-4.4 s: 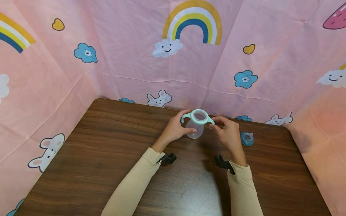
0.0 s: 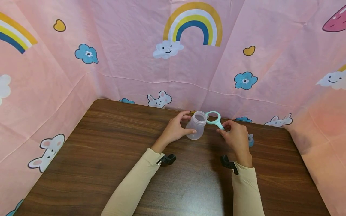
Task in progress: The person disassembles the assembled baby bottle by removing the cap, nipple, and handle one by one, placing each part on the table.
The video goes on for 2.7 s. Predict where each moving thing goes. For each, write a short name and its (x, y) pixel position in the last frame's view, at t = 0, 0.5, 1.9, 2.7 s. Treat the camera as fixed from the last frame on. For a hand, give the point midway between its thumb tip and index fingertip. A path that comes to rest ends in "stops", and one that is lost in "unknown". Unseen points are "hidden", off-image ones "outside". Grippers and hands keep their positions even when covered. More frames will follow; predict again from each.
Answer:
right hand: (214, 128) (213, 130) (206, 134) (203, 134)

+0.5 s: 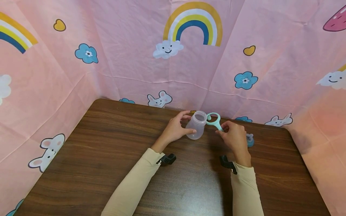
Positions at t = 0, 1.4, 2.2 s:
right hand: (213, 130) (206, 134) (203, 134)

